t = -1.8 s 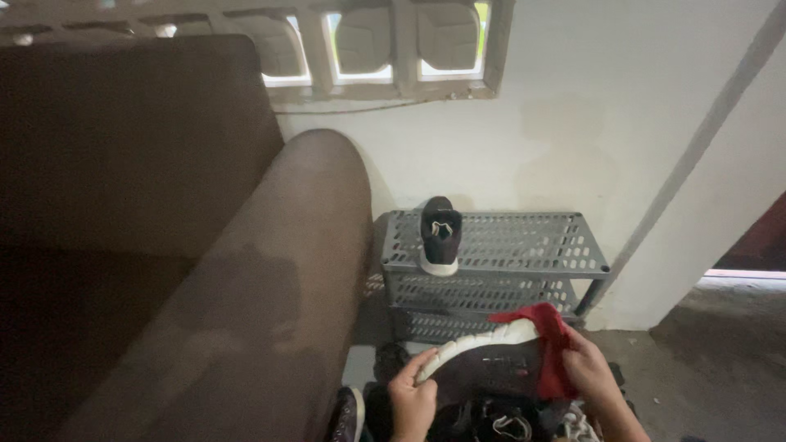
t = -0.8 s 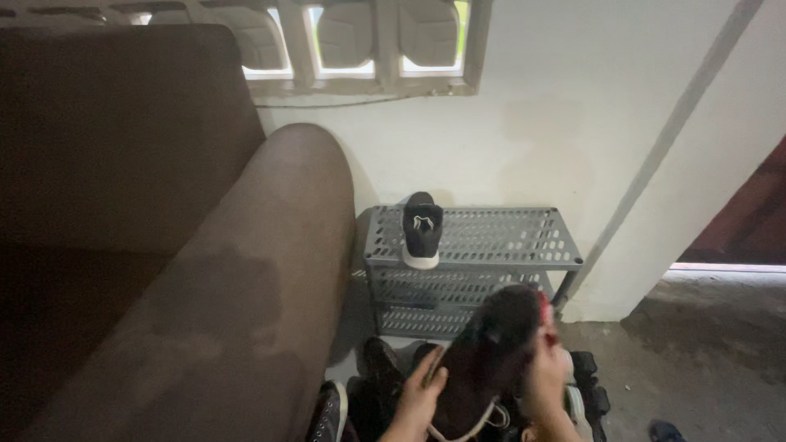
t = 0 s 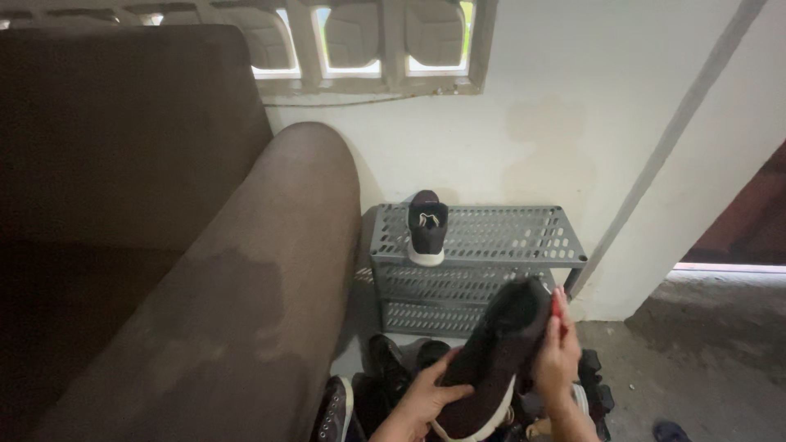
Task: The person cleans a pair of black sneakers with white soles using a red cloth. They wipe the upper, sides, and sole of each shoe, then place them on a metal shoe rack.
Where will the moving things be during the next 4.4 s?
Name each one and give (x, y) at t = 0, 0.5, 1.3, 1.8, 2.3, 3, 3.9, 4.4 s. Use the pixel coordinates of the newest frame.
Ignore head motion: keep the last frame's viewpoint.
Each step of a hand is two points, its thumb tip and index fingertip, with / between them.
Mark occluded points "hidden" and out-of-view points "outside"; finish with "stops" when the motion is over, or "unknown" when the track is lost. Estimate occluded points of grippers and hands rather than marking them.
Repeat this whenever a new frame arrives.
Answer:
black sneaker with white sole: (494, 356) (452, 328) (487, 356) (451, 328) (487, 358) (427, 316) (489, 338) (489, 354)
red cloth: (556, 309) (483, 332) (552, 303) (481, 328) (555, 306) (457, 343) (543, 329) (557, 304)
left hand: (468, 387)/(464, 352) (438, 356)/(433, 334) (462, 379)/(458, 353) (436, 355)/(435, 335) (461, 378)/(450, 354) (420, 344)/(397, 324) (466, 376)/(439, 336) (450, 377)/(438, 330)
right hand: (552, 317)/(558, 292) (468, 360)/(475, 329) (537, 328)/(545, 299) (471, 358)/(475, 326) (550, 327)/(556, 299) (449, 399)/(432, 360) (525, 321)/(536, 300) (545, 340)/(538, 307)

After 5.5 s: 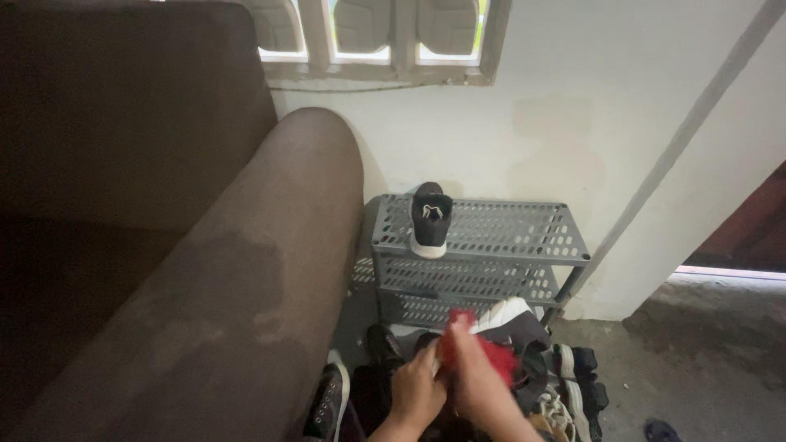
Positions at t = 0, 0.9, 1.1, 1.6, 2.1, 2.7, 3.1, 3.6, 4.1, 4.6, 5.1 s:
black sneaker with white sole: (501, 344) (503, 355) (486, 363) (498, 357) (492, 361) (506, 365) (512, 363) (514, 357) (496, 342) (480, 334) (473, 340)
red cloth: (479, 346) (449, 327) (497, 306) (567, 317) (524, 303) (553, 310) (571, 322) (570, 303) (508, 390) (516, 354) (524, 321)
left hand: (443, 368)/(441, 337) (442, 373)/(441, 349) (451, 369)/(445, 344) (453, 368)/(444, 339) (452, 369)/(444, 342) (455, 374)/(448, 346) (454, 370)/(445, 342) (454, 368)/(443, 339) (448, 356)/(435, 333) (429, 343)/(462, 341) (435, 360)/(462, 355)
right hand: (462, 367)/(456, 323) (448, 378)/(436, 340) (503, 355)/(483, 317) (584, 333)/(580, 304) (524, 320)/(524, 296) (572, 317)/(557, 310) (585, 316)/(566, 308) (592, 318)/(565, 303) (521, 335)/(496, 330) (518, 336)/(493, 327) (512, 342)/(504, 329)

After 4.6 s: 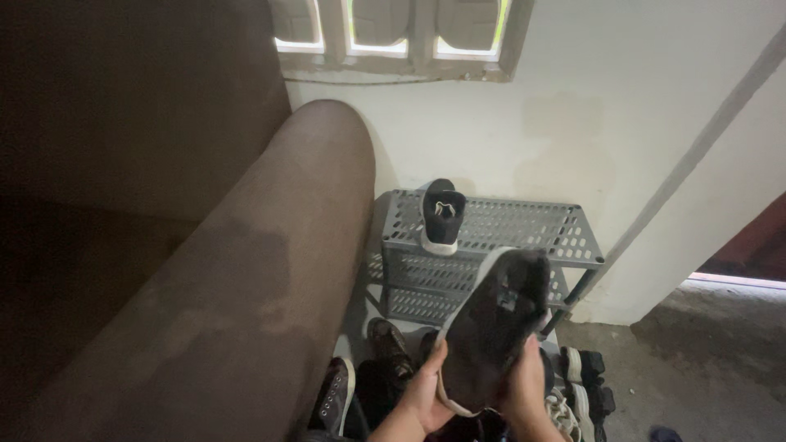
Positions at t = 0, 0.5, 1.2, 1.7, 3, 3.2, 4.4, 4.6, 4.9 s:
black sneaker with white sole: (491, 331) (484, 337) (500, 336) (466, 316) (491, 341) (493, 343) (520, 363) (514, 366) (509, 365)
red cloth: (527, 353) (536, 320) (471, 315) (435, 327) (490, 312) (498, 314) (552, 304) (564, 320) (584, 338)
left hand: (440, 339)/(473, 338) (445, 356)/(472, 352) (459, 358)/(456, 332) (432, 337)/(434, 321) (464, 387)/(464, 338) (468, 387)/(466, 339) (469, 406)/(487, 355) (458, 401)/(479, 355) (445, 390)/(467, 345)
right hand: (530, 335)/(504, 325) (524, 341)/(515, 328) (482, 339)/(494, 309) (443, 367)/(445, 332) (508, 330)/(510, 305) (516, 331)/(518, 302) (577, 303)/(563, 294) (572, 311)/(550, 305) (579, 314)/(560, 303)

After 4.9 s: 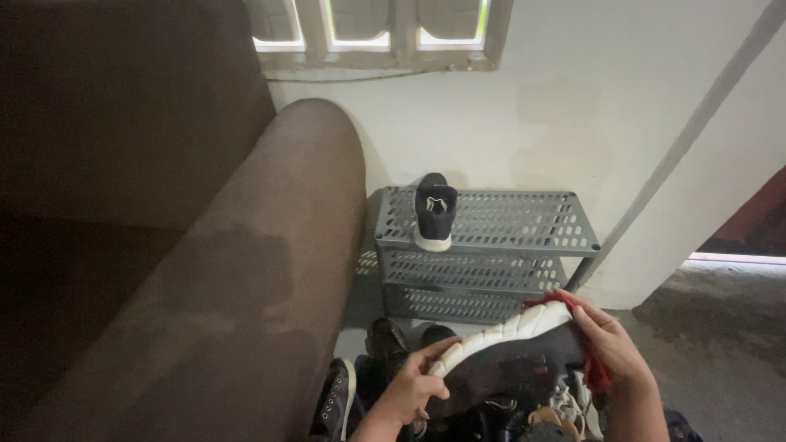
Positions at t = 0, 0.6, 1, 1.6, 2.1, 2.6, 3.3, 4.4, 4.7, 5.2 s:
black sneaker with white sole: (506, 360) (497, 339) (459, 309) (498, 337) (498, 351) (492, 346) (492, 349) (504, 345) (488, 327) (447, 303)
red cloth: (581, 329) (529, 374) (455, 399) (513, 322) (484, 324) (481, 321) (484, 310) (582, 346) (507, 370) (471, 361)
left hand: (441, 390)/(462, 342) (438, 370)/(467, 356) (419, 353)/(422, 321) (469, 388)/(467, 345) (465, 392)/(470, 345) (462, 389)/(466, 346) (461, 389)/(465, 343) (437, 382)/(457, 336) (433, 373)/(446, 332) (418, 351)/(412, 312)
right hand: (575, 304)/(555, 295) (568, 321)/(527, 307) (461, 350)/(460, 339) (487, 345)/(477, 326) (495, 328)/(490, 315) (500, 321)/(492, 313) (491, 326)/(487, 305) (578, 321)/(567, 307) (532, 319)/(506, 318) (480, 340)/(476, 319)

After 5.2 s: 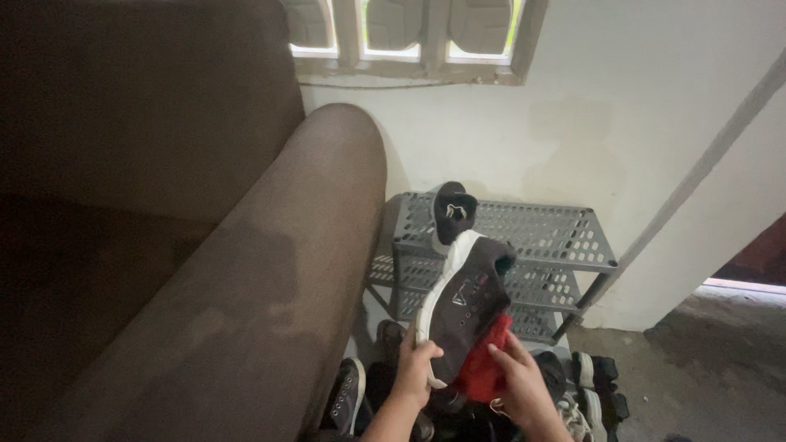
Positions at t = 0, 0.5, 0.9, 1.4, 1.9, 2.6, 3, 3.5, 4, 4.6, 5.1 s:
black sneaker with white sole: (464, 307) (510, 335) (476, 316) (448, 310) (438, 309) (495, 348) (484, 347) (446, 327) (499, 365) (472, 350) (499, 366)
red cloth: (485, 366) (509, 302) (448, 321) (417, 352) (459, 371) (557, 301) (536, 325) (477, 338) (551, 317) (506, 331) (549, 310)
left hand: (434, 351)/(429, 314) (475, 384)/(475, 332) (438, 346)/(442, 320) (385, 329)/(419, 336) (407, 325)/(437, 323) (450, 353)/(483, 367) (458, 370)/(476, 338) (434, 327)/(431, 311) (486, 375)/(481, 345) (464, 348)/(463, 328) (482, 370)/(479, 345)
right hand: (496, 345)/(492, 325) (506, 342)/(509, 313) (452, 367)/(448, 334) (427, 385)/(418, 363) (480, 355)/(470, 343) (561, 315)/(558, 302) (548, 347)/(540, 328) (483, 370)/(484, 349) (551, 337)/(543, 320) (505, 354)/(498, 336) (549, 332)/(545, 313)

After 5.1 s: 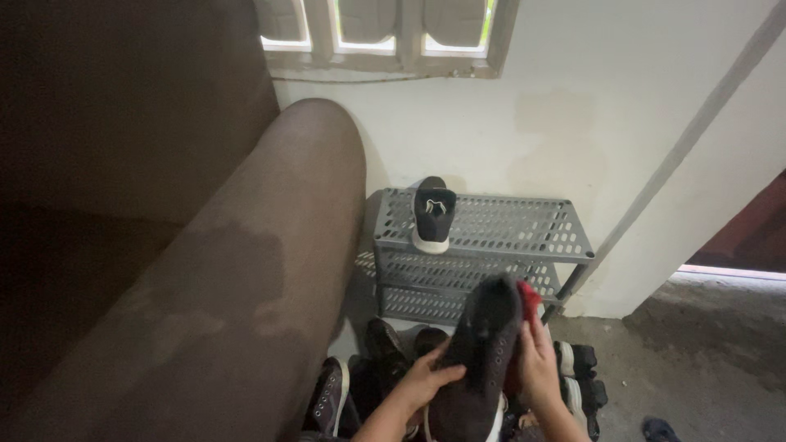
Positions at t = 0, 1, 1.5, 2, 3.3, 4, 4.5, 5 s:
black sneaker with white sole: (479, 360) (485, 363) (437, 333) (492, 367) (483, 362) (480, 362) (453, 344) (470, 356)
red cloth: (528, 302) (532, 307) (469, 331) (539, 302) (533, 305) (533, 305) (486, 319) (516, 308)
left hand: (462, 365)/(459, 340) (466, 374)/(469, 344) (428, 334)/(431, 316) (473, 383)/(475, 352) (472, 373)/(469, 342) (468, 375)/(466, 343) (446, 346)/(442, 325) (459, 367)/(456, 334)
right hand: (527, 324)/(524, 306) (534, 319)/(531, 303) (471, 361)/(472, 336) (540, 315)/(534, 301) (525, 330)/(526, 310) (530, 325)/(528, 304) (486, 346)/(481, 331) (511, 332)/(514, 314)

